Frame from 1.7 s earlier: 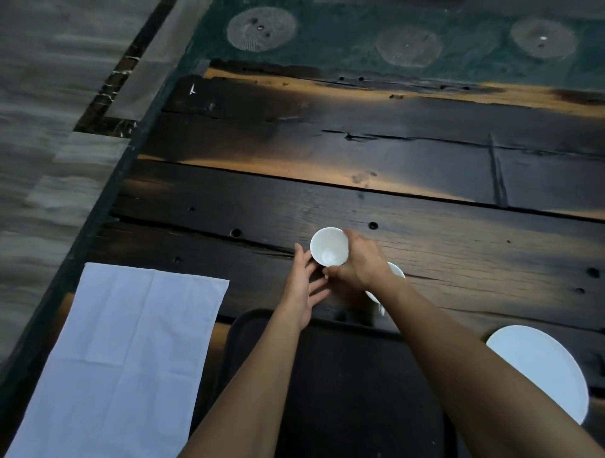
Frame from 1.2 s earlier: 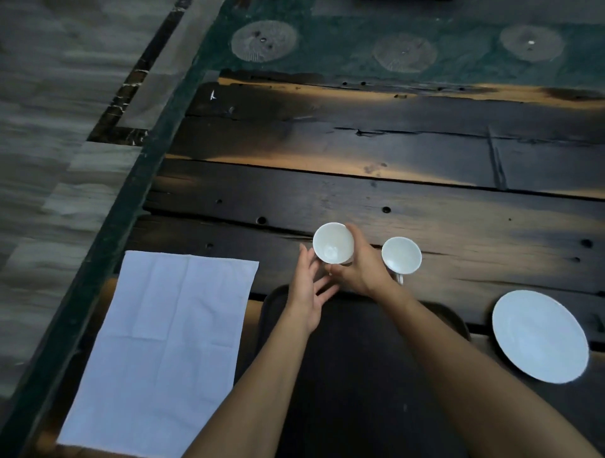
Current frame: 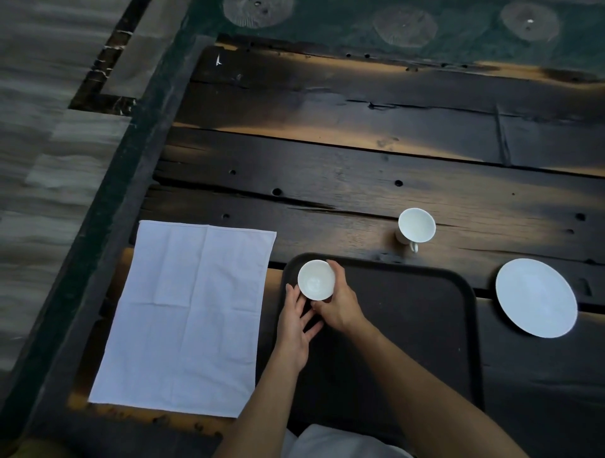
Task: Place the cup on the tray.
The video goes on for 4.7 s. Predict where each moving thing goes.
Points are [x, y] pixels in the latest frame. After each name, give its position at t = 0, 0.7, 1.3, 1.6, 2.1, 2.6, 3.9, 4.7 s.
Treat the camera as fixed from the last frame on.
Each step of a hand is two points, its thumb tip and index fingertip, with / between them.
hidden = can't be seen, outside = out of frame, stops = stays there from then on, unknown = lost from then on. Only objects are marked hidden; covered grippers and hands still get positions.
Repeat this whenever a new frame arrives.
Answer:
white cup with handle: [415, 228] [415, 228] [415, 228] [415, 228] [415, 228] [415, 228] [418, 225] [435, 261]
left hand: [292, 286]/[302, 282] [295, 283]/[302, 282] [296, 285]/[305, 285] [288, 290]/[290, 286] [310, 293]/[321, 299] [398, 270]/[398, 271] [410, 224]/[406, 226] [424, 263]/[419, 262]
right hand: [313, 302]/[328, 261] [311, 299]/[328, 259] [312, 306]/[338, 258] [316, 308]/[350, 259] [382, 302]/[414, 260] [444, 282]/[466, 246] [413, 247]/[423, 218] [431, 288]/[439, 252]

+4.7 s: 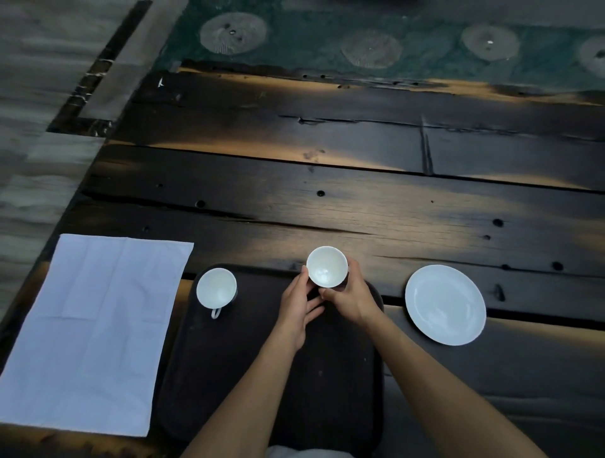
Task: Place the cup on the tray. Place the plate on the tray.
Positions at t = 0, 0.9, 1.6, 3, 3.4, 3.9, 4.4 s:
white cup with handle: [327, 267] [342, 304] [347, 299] stops
left hand: [308, 268]/[313, 268] [326, 313]/[330, 308] [331, 307]/[335, 301] [329, 311]/[337, 313] [392, 311]/[397, 333] [406, 300]/[397, 292] [413, 297]/[402, 292]
right hand: [324, 294]/[337, 259] [338, 332]/[352, 296] [340, 325]/[356, 291] [361, 334]/[386, 297] [434, 328]/[433, 329] [478, 321]/[485, 310] [478, 311]/[482, 311]

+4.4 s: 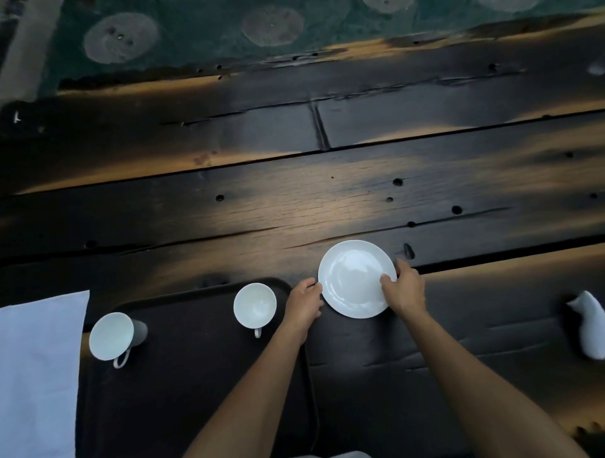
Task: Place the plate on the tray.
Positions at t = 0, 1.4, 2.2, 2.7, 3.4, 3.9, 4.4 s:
small white plate: [357, 279] [307, 369] [261, 395] [258, 398] [265, 391] stops
left hand: [320, 283]/[315, 279] [270, 389]/[268, 383] [223, 415]/[222, 410] [218, 413]/[218, 410] [225, 417]/[228, 403] [223, 426]/[214, 407] [158, 443]/[162, 425]
right hand: [386, 278]/[393, 276] [338, 345]/[339, 345] [305, 383]/[294, 379] [303, 385]/[298, 404] [308, 381]/[302, 371] [304, 383]/[301, 370] [246, 395]/[252, 372]

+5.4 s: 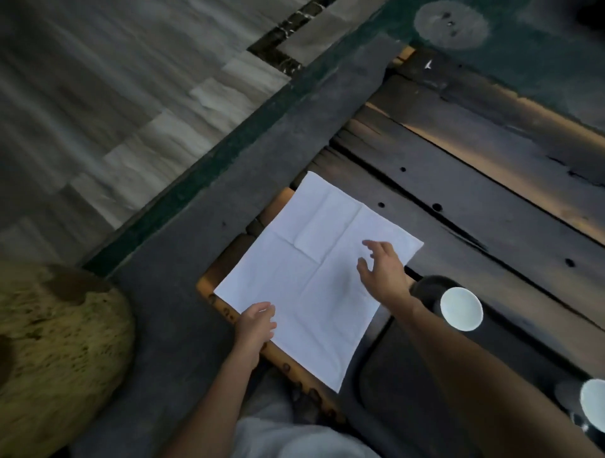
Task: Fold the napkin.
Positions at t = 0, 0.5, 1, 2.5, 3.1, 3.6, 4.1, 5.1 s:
white cloth napkin: [317, 274] [320, 272] [321, 270] [328, 252] [327, 254] [327, 254] [326, 255] [350, 218]
left hand: [271, 305]/[270, 302] [275, 329]/[263, 329] [271, 324]/[269, 326] [277, 199]/[278, 196] [287, 228]/[298, 207] [275, 213]/[286, 201] [270, 213]/[280, 204] [284, 153]/[292, 150]
right hand: [362, 261]/[365, 244] [364, 212]/[369, 204] [367, 203]/[369, 207] [403, 297]/[406, 304] [360, 273]/[387, 261] [383, 298]/[397, 283] [395, 315]/[397, 290] [447, 264]/[441, 256]

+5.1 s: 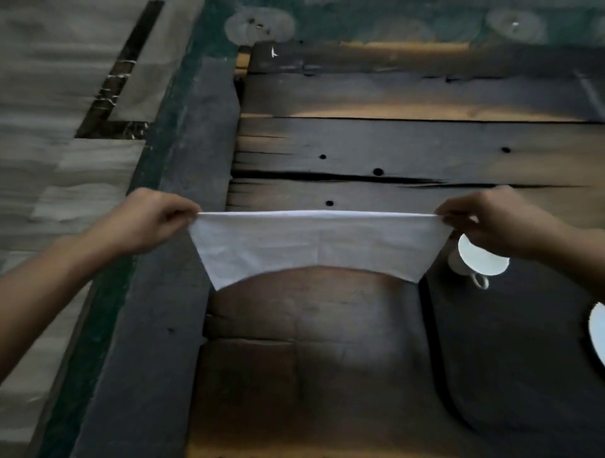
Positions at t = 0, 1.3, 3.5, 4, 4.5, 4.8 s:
white cloth napkin: [319, 241] [317, 267] [334, 271] [311, 283] [323, 289] [324, 288]
left hand: [189, 219]/[197, 210] [221, 223]/[220, 209] [383, 226]/[381, 224] [307, 198]/[302, 203] [286, 218]/[276, 209] [326, 376]/[323, 340]
right hand: [452, 220]/[439, 217] [407, 224]/[403, 213] unknown

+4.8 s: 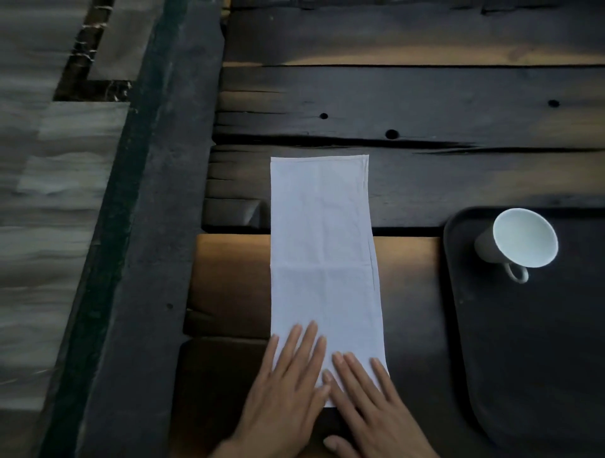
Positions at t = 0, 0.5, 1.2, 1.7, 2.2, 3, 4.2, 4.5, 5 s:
white cloth napkin: [324, 274] [324, 274] [327, 280] [327, 277] [330, 360] [325, 362] [328, 382] stops
left hand: [326, 382]/[323, 338] [320, 409]/[317, 366] [292, 174]/[285, 164] [287, 154]/[292, 155] [260, 310]/[270, 296] [275, 424]/[281, 404] [290, 413]/[288, 398] [321, 308]/[313, 270] [320, 347]/[301, 305]
right hand: [327, 430]/[330, 370] [329, 426]/[330, 373] [372, 176]/[380, 190] [367, 176]/[368, 173] [415, 316]/[409, 313] [387, 424]/[381, 399] [372, 415]/[376, 382] [325, 307]/[338, 269] [335, 344]/[351, 300]

